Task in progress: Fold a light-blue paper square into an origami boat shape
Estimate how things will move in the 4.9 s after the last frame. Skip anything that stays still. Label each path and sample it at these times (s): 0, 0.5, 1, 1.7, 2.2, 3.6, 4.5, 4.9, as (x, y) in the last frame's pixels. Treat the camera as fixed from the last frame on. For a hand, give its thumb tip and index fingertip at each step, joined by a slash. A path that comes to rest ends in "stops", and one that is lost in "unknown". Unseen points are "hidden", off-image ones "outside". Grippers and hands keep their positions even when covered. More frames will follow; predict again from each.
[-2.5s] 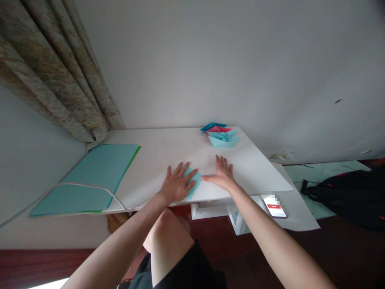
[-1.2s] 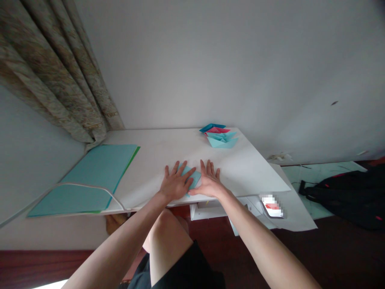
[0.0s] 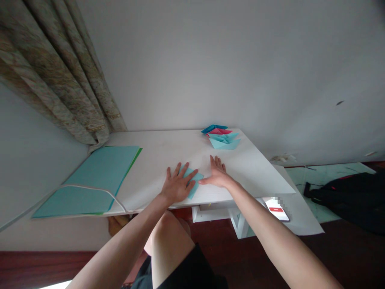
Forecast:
light-blue folded paper square: (191, 182) (191, 182) (191, 182) (191, 182) (192, 182) (183, 184) (183, 189) (186, 185)
left hand: (195, 181)/(197, 170) (195, 181)/(197, 170) (194, 185)/(200, 176) (197, 185)/(201, 174) (195, 183)/(200, 173) (185, 178)/(183, 171) (187, 187)/(195, 181) (190, 181)/(197, 175)
right hand: (200, 182)/(212, 155) (202, 177)/(215, 154) (201, 177)/(214, 153) (199, 183)/(211, 154) (198, 185)/(208, 154) (195, 190)/(208, 157) (196, 187)/(206, 156) (198, 184)/(206, 152)

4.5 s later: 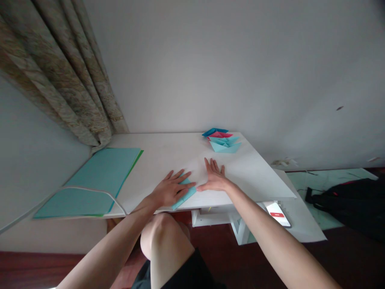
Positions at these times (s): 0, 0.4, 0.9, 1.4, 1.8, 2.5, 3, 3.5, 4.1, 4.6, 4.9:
right hand: (197, 190)/(207, 159) (198, 187)/(207, 156) (197, 188)/(204, 158) (194, 191)/(202, 158) (192, 193)/(197, 158) (188, 196)/(192, 159) (186, 198)/(191, 161) (187, 198)/(191, 162) (199, 190)/(197, 158) (201, 191)/(196, 159) (194, 190)/(194, 159)

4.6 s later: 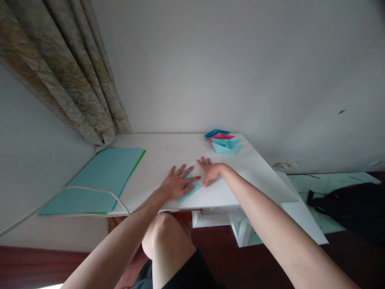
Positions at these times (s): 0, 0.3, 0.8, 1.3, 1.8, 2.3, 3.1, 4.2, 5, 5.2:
right hand: (202, 192)/(198, 160) (195, 190)/(196, 160) (188, 196)/(192, 163) (186, 198)/(191, 163) (180, 203)/(187, 163) (179, 205)/(184, 164) (182, 202)/(184, 164) (200, 187)/(202, 159) (193, 184)/(203, 160) (192, 184)/(202, 160)

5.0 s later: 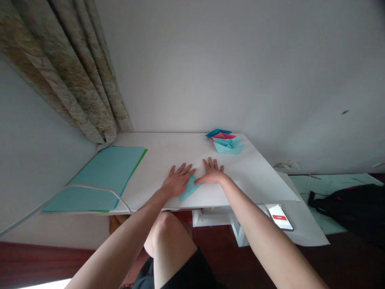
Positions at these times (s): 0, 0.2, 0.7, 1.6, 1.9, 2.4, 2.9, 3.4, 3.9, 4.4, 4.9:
left hand: (187, 179)/(195, 171) (183, 179)/(193, 168) (177, 181)/(191, 167) (181, 181)/(189, 168) (189, 179)/(191, 169) (193, 182)/(190, 168) (181, 177)/(186, 168) (176, 184)/(180, 174) (177, 185)/(180, 175) (175, 186)/(180, 177) (173, 185)/(179, 178)
right hand: (194, 184)/(204, 160) (193, 184)/(203, 159) (186, 184)/(200, 159) (204, 184)/(214, 161) (200, 178)/(215, 160) (190, 169)/(210, 155) (187, 165)/(206, 154) (186, 168)/(204, 154) (186, 169)/(204, 155) (183, 179)/(199, 157) (189, 182)/(206, 158)

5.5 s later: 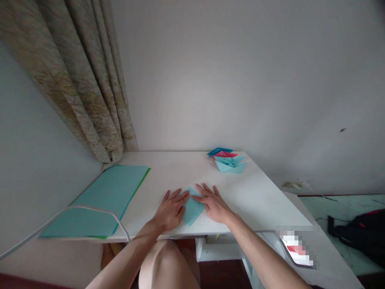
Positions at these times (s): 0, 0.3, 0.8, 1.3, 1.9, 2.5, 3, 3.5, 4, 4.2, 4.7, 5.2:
light-blue folded paper square: (192, 206) (193, 206) (191, 203) (194, 203) (188, 201) (187, 195) (189, 189) (190, 191) (193, 196) (193, 198) (193, 202) (192, 202)
left hand: (183, 209)/(191, 196) (193, 207)/(194, 191) (197, 210)/(193, 190) (195, 208)/(195, 192) (182, 197)/(186, 192) (173, 191)/(175, 191) (175, 190)/(177, 178) (184, 193)/(183, 190) (187, 193)/(185, 188) (188, 193)/(185, 185) (189, 197)/(189, 188) (185, 193)/(183, 194)
right hand: (206, 205)/(191, 197) (199, 201)/(193, 190) (195, 197)/(190, 187) (206, 207)/(200, 198) (196, 201)/(193, 201) (196, 198)/(194, 200) (199, 193)/(195, 190) (201, 192)/(198, 189) (200, 188)/(201, 192) (200, 188)/(201, 194) (197, 190)/(199, 194) (194, 198)/(197, 193)

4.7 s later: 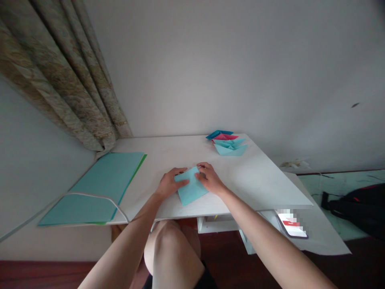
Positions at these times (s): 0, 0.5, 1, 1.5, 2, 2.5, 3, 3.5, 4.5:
light-blue folded paper square: (191, 185) (191, 185) (190, 184) (189, 178) (188, 180) (190, 178) stops
left hand: (187, 181)/(187, 172) (183, 177)/(182, 178) (183, 180)/(186, 180) (172, 176)/(177, 168) (170, 174)/(174, 168) (191, 190)/(193, 174) (190, 187)/(192, 174) stops
right hand: (196, 174)/(198, 178) (193, 181)/(196, 176) (193, 179)/(192, 180) (194, 179)/(188, 177) (192, 181)/(186, 180) (195, 180)/(189, 178) (204, 180)/(202, 183) (208, 182)/(199, 179) (201, 177)/(201, 181)

